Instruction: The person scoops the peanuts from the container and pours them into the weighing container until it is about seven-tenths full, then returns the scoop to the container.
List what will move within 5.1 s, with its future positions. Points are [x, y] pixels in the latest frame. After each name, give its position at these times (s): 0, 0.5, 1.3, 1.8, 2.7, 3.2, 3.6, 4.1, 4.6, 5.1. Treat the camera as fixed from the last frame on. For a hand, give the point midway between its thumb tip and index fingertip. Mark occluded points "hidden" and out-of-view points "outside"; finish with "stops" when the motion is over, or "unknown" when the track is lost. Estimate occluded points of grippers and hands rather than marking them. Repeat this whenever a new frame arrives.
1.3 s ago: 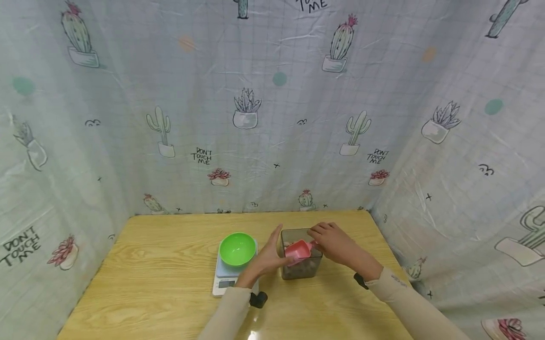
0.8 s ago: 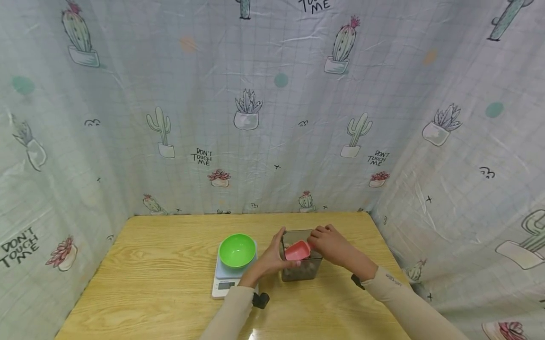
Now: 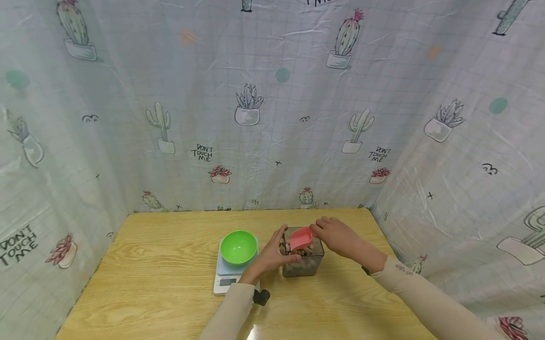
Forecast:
red plastic scoop: [301, 238] [312, 233] [304, 241] [303, 240] [299, 242] [304, 237] [307, 236] [310, 233] [310, 226] [298, 220]
scoopful of peanuts: hidden hidden hidden hidden [295, 246] [297, 239] [300, 237] [305, 234] [303, 226] [291, 221]
right hand: [312, 234] [320, 230] [307, 238] [308, 239] [303, 242] [311, 237] [315, 236] [321, 235] [319, 227] [306, 221]

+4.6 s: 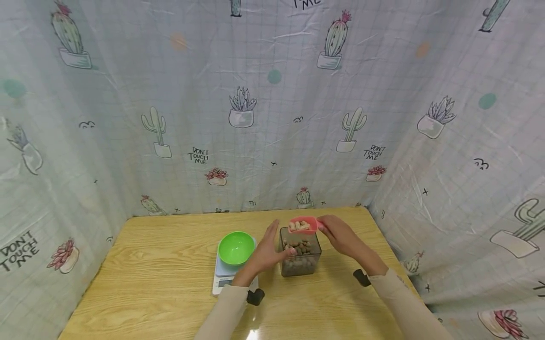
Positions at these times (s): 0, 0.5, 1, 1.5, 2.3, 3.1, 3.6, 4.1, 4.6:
red plastic scoop: [305, 226] [293, 220] [274, 221] [258, 226] [251, 235] [251, 238] [248, 237] [249, 234] [252, 232]
scoopful of peanuts: [299, 226] [286, 221] [267, 221] [252, 227] [247, 238] [248, 242] [239, 250] [235, 253] [235, 253]
left hand: [285, 235] [263, 227] [239, 231] [231, 244] [232, 248] unknown
right hand: [315, 226] [301, 220] [282, 222] [267, 226] [259, 234] [257, 232] [253, 230] [253, 230] [259, 227]

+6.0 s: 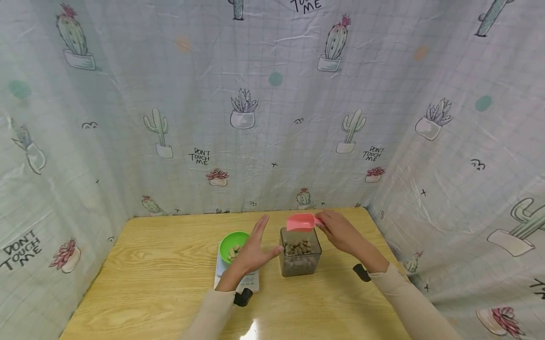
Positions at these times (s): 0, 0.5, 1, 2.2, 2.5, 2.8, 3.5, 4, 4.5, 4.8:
red plastic scoop: [302, 222] [309, 228] [306, 235] [301, 243] [299, 243] [299, 242] [298, 242] [299, 241] [302, 239] [303, 237]
left hand: [273, 232] [289, 238] stops
right hand: [313, 225] [319, 229] [317, 233] [305, 241] [303, 242] [305, 241] [303, 241] [307, 240] [310, 239] [312, 239]

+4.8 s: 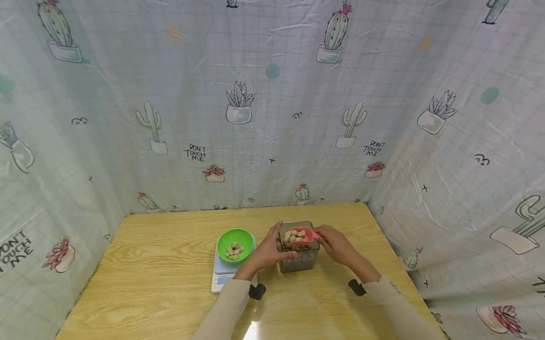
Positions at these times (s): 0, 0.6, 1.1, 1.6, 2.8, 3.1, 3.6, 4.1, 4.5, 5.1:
red plastic scoop: [301, 235] [306, 228] [301, 221] [287, 217] [251, 234] [249, 236] [248, 238] [247, 236] stops
scoopful of peanuts: [295, 236] [299, 228] [294, 221] [279, 217] [246, 236] [244, 238] [242, 243] [234, 248] [234, 248] hidden
left hand: [288, 237] [288, 234] [278, 229] [258, 228] [231, 244] [230, 246] [230, 246] [230, 245] [230, 245] [229, 241]
right hand: [310, 237] [316, 229] [313, 223] [296, 217] [261, 232] [258, 234] [254, 236] [253, 228] [253, 225] [259, 231]

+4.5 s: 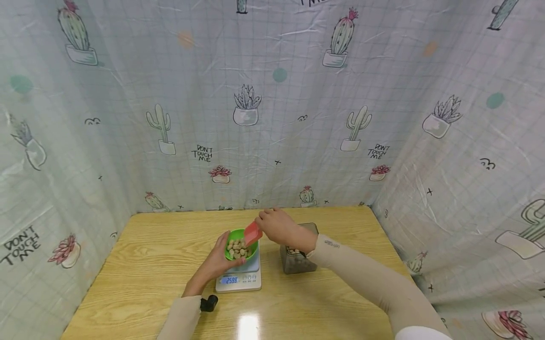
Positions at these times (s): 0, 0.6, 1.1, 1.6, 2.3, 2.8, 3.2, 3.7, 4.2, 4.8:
red plastic scoop: [253, 233] [254, 233] [265, 227] [289, 218] [304, 227] [307, 229] [307, 232] [309, 232] [302, 241] [299, 243]
left hand: [235, 245] [234, 240] [236, 234] [253, 228] [285, 235] [292, 238] stops
right hand: [258, 225] [264, 231] [275, 225] [300, 219] [317, 226] [317, 228] [317, 227] [315, 228] [306, 238] [304, 241]

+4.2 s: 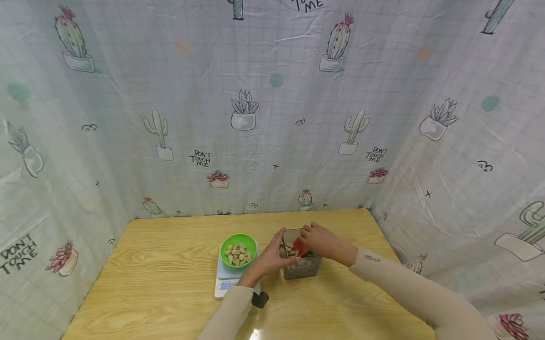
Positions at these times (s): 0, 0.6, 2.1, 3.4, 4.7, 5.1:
red plastic scoop: [301, 246] [298, 248] [298, 249] [297, 246] [304, 237] [309, 234]
scoopful of peanuts: hidden hidden hidden [291, 250] [295, 237] [302, 234]
right hand: [305, 242] [303, 246] [303, 247] [301, 245] [313, 239] [319, 236]

